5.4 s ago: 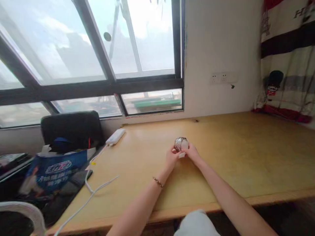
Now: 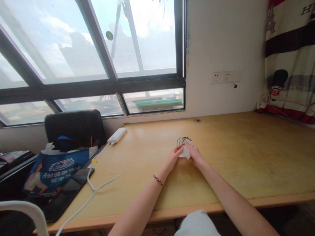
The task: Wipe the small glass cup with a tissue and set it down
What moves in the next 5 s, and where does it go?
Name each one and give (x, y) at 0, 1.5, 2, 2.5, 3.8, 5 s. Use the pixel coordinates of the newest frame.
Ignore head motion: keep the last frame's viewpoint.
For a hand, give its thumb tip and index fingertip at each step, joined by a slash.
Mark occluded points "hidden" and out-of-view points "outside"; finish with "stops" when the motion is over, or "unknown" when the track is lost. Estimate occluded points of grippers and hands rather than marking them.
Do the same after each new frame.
white tissue: (186, 151) (184, 147) (179, 150) (175, 147) (181, 143) (182, 141)
left hand: (183, 148)/(186, 145) (183, 148)/(184, 151) (178, 147)/(178, 150) (170, 142)/(171, 144) (182, 151)/(184, 154) (190, 155)/(186, 142)
right hand: (186, 143)/(183, 146) (184, 146)/(187, 143) (179, 148)/(181, 148) (185, 142)/(183, 146) (186, 142)/(185, 147) (189, 140)/(185, 141)

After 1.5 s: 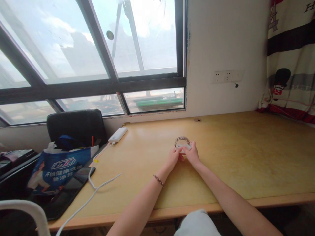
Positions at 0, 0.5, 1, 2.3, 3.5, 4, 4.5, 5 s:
small clear glass cup: (183, 144) (179, 146) (184, 148) (186, 150) (187, 146) (187, 146) (184, 148) (184, 148)
white tissue: (184, 147) (179, 150) (175, 147) (181, 143) (182, 141) (181, 143) (183, 148) (183, 148)
left hand: (183, 147)/(185, 151) (178, 146)/(178, 150) (170, 142)/(171, 143) (182, 150)/(184, 154) (190, 155)/(186, 142) (191, 156)/(186, 148) (190, 156)/(189, 154) (194, 159)/(188, 153)
right hand: (184, 146)/(187, 142) (180, 148)/(182, 148) (186, 141)/(183, 146) (186, 142)/(185, 146) (189, 140)/(185, 140) (189, 140)/(187, 142) (186, 142)/(184, 145) (187, 142)/(185, 145)

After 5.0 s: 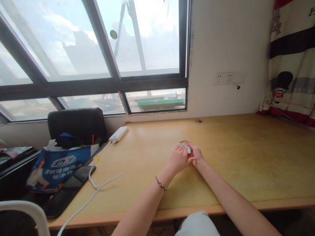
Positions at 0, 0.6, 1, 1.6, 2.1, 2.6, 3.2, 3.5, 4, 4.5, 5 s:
white tissue: (185, 148) (184, 149) (184, 147) (183, 144) (182, 142) (178, 145) (180, 143) (185, 144) (183, 145) (181, 147) (181, 143)
left hand: (196, 160)/(189, 153) (191, 156)/(188, 157) (193, 158)/(190, 155) (188, 153)/(188, 150) (185, 145)/(189, 143) (183, 147)/(185, 144) (186, 150)/(186, 143) (192, 156)/(186, 141) (184, 146)/(187, 142) (183, 145)/(185, 143) (188, 154)/(182, 139)
right hand: (189, 142)/(186, 146) (188, 142)/(185, 144) (187, 143)/(183, 145) (191, 141)/(188, 142) (194, 140)/(188, 140) (193, 139)/(188, 141) (186, 142)/(182, 143) (191, 141)/(188, 144) (194, 142)/(193, 144) (190, 141)/(189, 143) (189, 143)/(188, 143)

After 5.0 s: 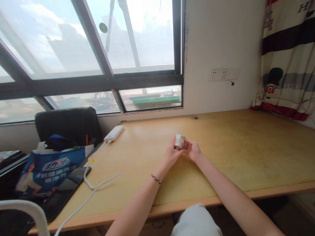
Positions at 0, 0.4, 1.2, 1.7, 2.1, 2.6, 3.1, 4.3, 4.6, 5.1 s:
small clear glass cup: (182, 143) (187, 140) (187, 140) (184, 141) (185, 141) (187, 141) hidden (181, 141) (182, 145) (188, 140)
white tissue: (178, 140) (183, 140) (189, 144) (179, 141) (190, 145) (185, 141) (184, 141) (178, 142) (176, 142) (187, 142)
left hand: (185, 150)/(179, 136) (188, 152)/(181, 138) (196, 159)/(190, 141) (179, 143)/(182, 138) (194, 158)/(194, 145) (189, 153)/(188, 140) (185, 150)/(185, 138) (174, 140)/(182, 141) (174, 141)/(180, 139) (190, 153)/(189, 141)
right hand: (186, 140)/(184, 140) (192, 138)/(193, 140) (194, 137)/(193, 140) (189, 139)/(189, 139) unknown

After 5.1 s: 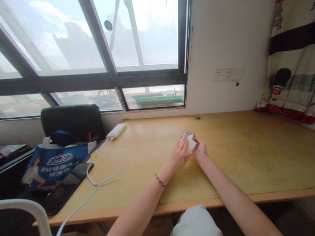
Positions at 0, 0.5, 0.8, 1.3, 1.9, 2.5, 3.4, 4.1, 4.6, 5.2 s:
small clear glass cup: (190, 140) (185, 141) (184, 141) (180, 142) (208, 126) (216, 130) stops
white tissue: (190, 142) (180, 145) (179, 144) (174, 144) (178, 143) (179, 144) (181, 144) (185, 150) (186, 147) (185, 147)
left hand: (192, 154)/(191, 141) (176, 140)/(184, 141) (179, 141)/(185, 142) (176, 142)/(178, 141) (178, 143)/(179, 142) (177, 142)/(178, 142) (174, 140)/(179, 141) (184, 144)/(182, 151) (177, 140)/(181, 143) (181, 145)/(181, 145)
right hand: (195, 136)/(192, 139) (192, 137)/(191, 143) (181, 145)/(182, 148) (180, 148)/(178, 145) (209, 132)/(209, 129) (218, 133)/(218, 131) (209, 131)/(210, 127) (187, 144)/(184, 146) (191, 142)/(189, 145) (192, 141)/(190, 144)

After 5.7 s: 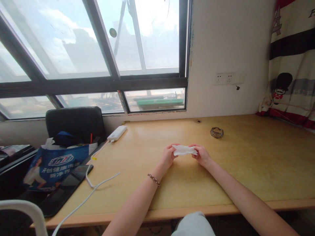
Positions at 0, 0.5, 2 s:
left hand: (178, 148)/(179, 146) (178, 152)/(181, 151) (183, 149)/(185, 147)
right hand: (192, 149)/(190, 147) (194, 143)/(193, 143) (192, 144)/(189, 137)

